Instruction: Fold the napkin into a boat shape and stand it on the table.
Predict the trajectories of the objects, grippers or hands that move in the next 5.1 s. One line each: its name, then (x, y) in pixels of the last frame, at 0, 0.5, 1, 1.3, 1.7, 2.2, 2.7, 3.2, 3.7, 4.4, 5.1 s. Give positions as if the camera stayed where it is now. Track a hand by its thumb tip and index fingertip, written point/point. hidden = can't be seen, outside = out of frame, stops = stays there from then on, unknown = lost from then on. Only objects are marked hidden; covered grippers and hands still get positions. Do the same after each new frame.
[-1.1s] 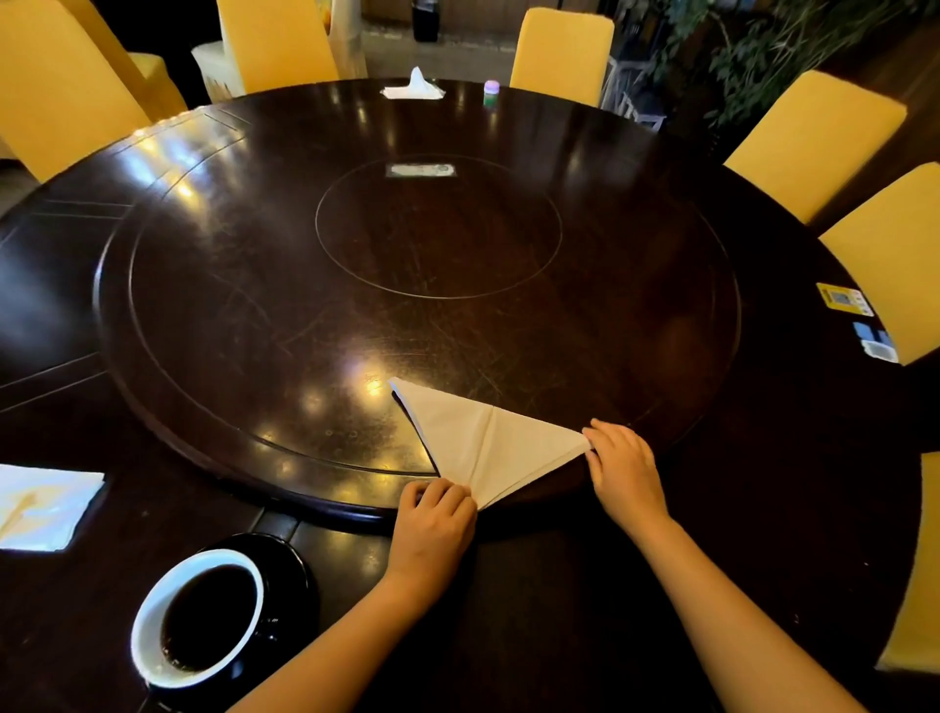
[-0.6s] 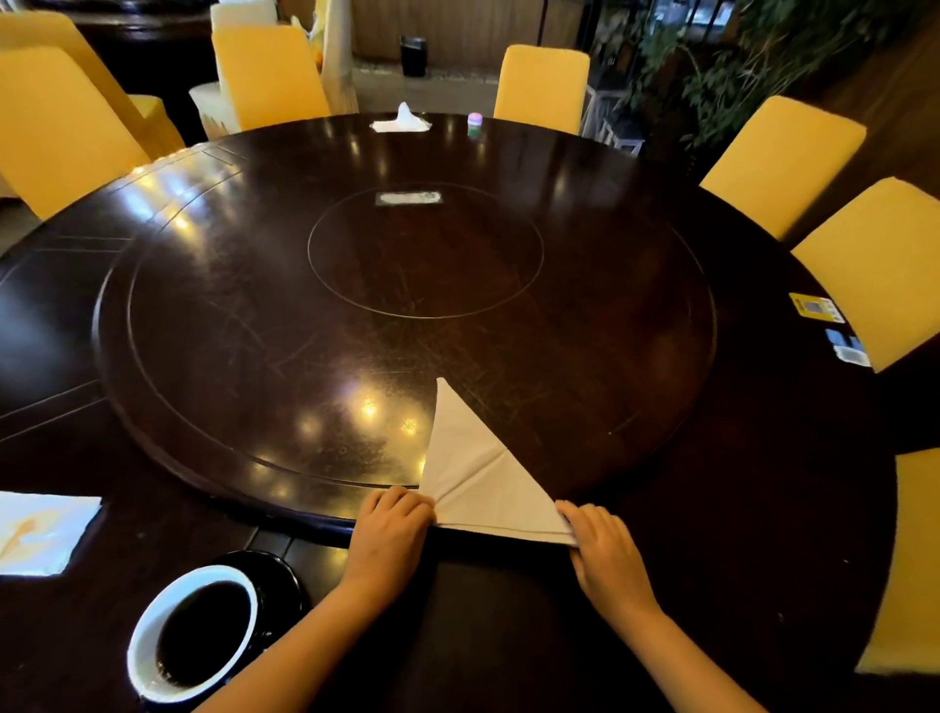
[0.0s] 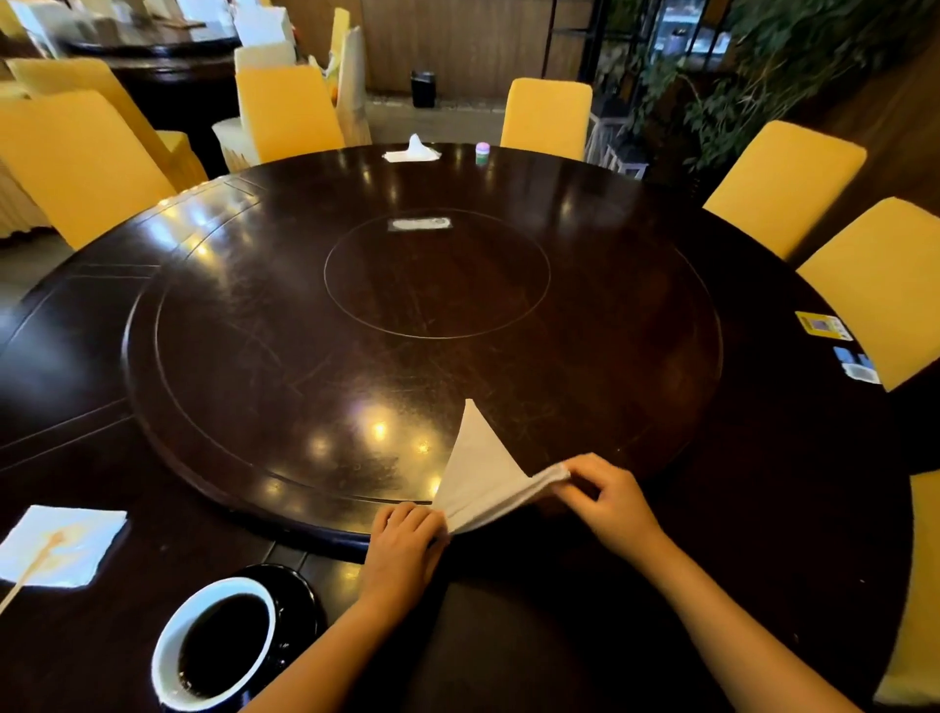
white cloth napkin: (483, 478) (475, 459) (454, 486) (467, 460) (469, 472) (478, 465) (485, 451) (520, 480) (537, 542) (554, 581) (428, 670)
left hand: (449, 541)/(446, 536) (440, 507)/(439, 507) (435, 512)/(433, 523) (435, 512)/(434, 521) (434, 512)/(432, 520) (442, 520)/(438, 511) (448, 492)/(453, 476) (501, 482)/(512, 489) (499, 547)/(499, 580) (528, 582)/(521, 584) outside
right hand: (549, 483)/(544, 478) (477, 385)/(479, 406) (435, 429)/(436, 404) (427, 467)/(421, 430) (449, 415)/(453, 384) (486, 424)/(504, 432) (494, 437)/(501, 444) (504, 390)/(501, 416) (546, 426)/(556, 482) (569, 600)/(547, 576) (462, 604)/(456, 600)

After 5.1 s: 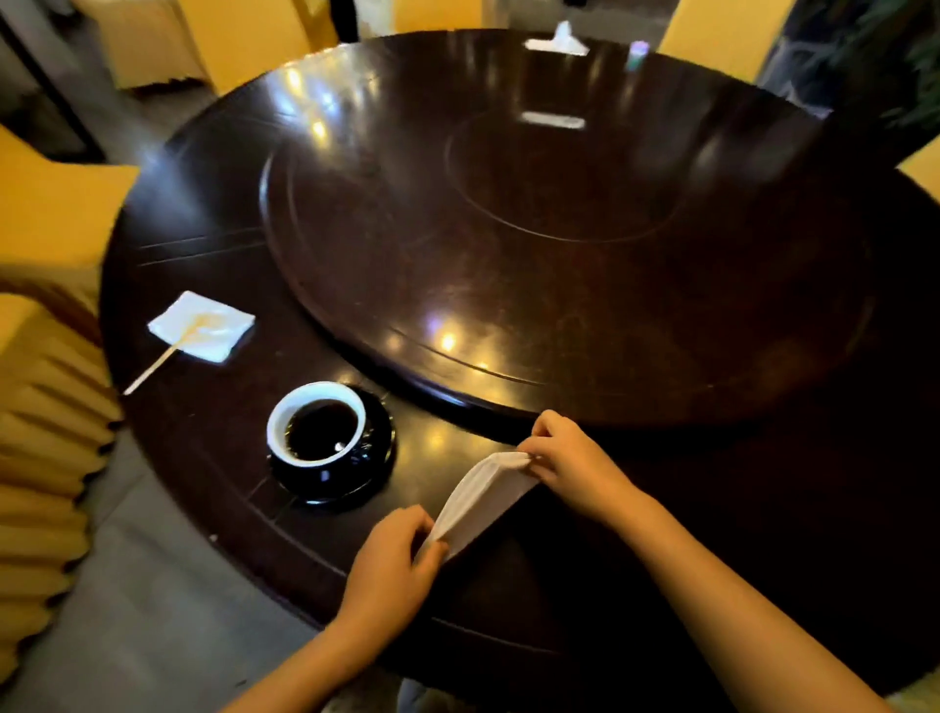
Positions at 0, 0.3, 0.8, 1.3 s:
white cloth napkin: (482, 500) (420, 480) (408, 481) (427, 493)
left hand: (447, 541)/(438, 546) (389, 528)/(383, 541) (374, 549)/(374, 540) (371, 562)/(369, 548)
right hand: (522, 462)/(516, 459) (448, 439)/(437, 428) (443, 452)/(429, 436) (508, 492)/(508, 474)

